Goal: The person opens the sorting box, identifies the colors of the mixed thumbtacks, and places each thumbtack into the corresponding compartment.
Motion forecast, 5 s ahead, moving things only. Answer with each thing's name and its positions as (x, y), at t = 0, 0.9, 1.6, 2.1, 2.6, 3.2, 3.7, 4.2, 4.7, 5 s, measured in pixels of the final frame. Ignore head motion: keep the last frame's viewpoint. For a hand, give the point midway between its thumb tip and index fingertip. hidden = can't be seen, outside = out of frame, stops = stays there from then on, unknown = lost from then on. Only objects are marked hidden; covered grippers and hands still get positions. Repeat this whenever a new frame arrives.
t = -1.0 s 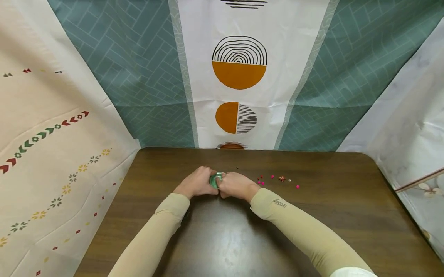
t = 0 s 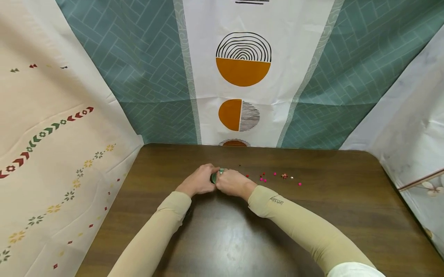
right hand: (219, 181) (223, 177) (222, 170) (222, 167) (222, 161) (237, 152) (242, 163) (239, 166) stops

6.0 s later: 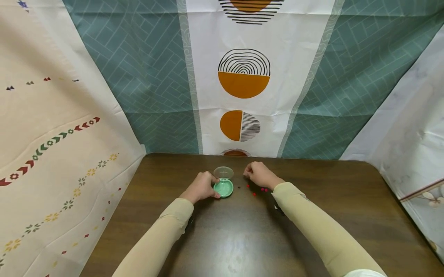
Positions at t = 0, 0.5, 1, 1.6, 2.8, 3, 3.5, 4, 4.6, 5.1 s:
dark metal thumbtack: (244, 175) (235, 177) (229, 184) (228, 186) stops
right hand: (243, 175) (234, 178) (227, 186) (227, 188) (237, 177) (241, 177) (239, 184) stops

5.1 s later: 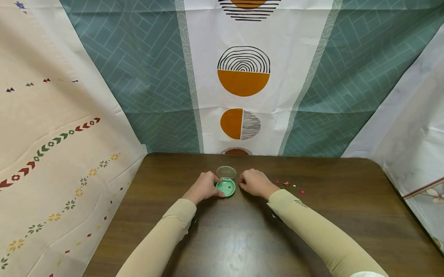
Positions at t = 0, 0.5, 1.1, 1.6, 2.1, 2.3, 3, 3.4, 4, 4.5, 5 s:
dark metal thumbtack: (239, 185) (238, 184) (238, 186) (240, 181) (233, 180) (233, 180) (228, 181) stops
right hand: (239, 186) (237, 184) (237, 188) (238, 182) (232, 182) (231, 182) (229, 183) (230, 183) (231, 185) (250, 172) (286, 166)

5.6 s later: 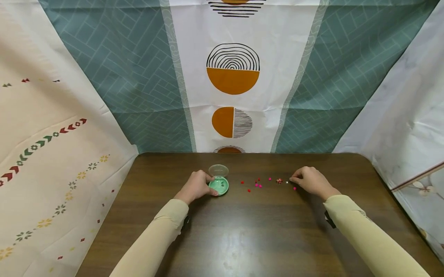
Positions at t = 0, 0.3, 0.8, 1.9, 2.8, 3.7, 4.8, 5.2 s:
shiny silver thumbtack: (287, 182) (287, 182) (287, 182) (290, 184) (274, 176) (233, 178) (223, 184) (223, 184)
right hand: (289, 181) (286, 182) (286, 183) (291, 186) (274, 178) (232, 179) (221, 186) (221, 187)

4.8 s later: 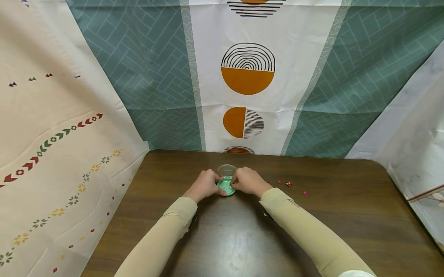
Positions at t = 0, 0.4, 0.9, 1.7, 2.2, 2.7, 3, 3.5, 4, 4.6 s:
right hand: (230, 187) (230, 187) (236, 181) (292, 182) (286, 185) (285, 187) (288, 187) (289, 186) (289, 186) (289, 182)

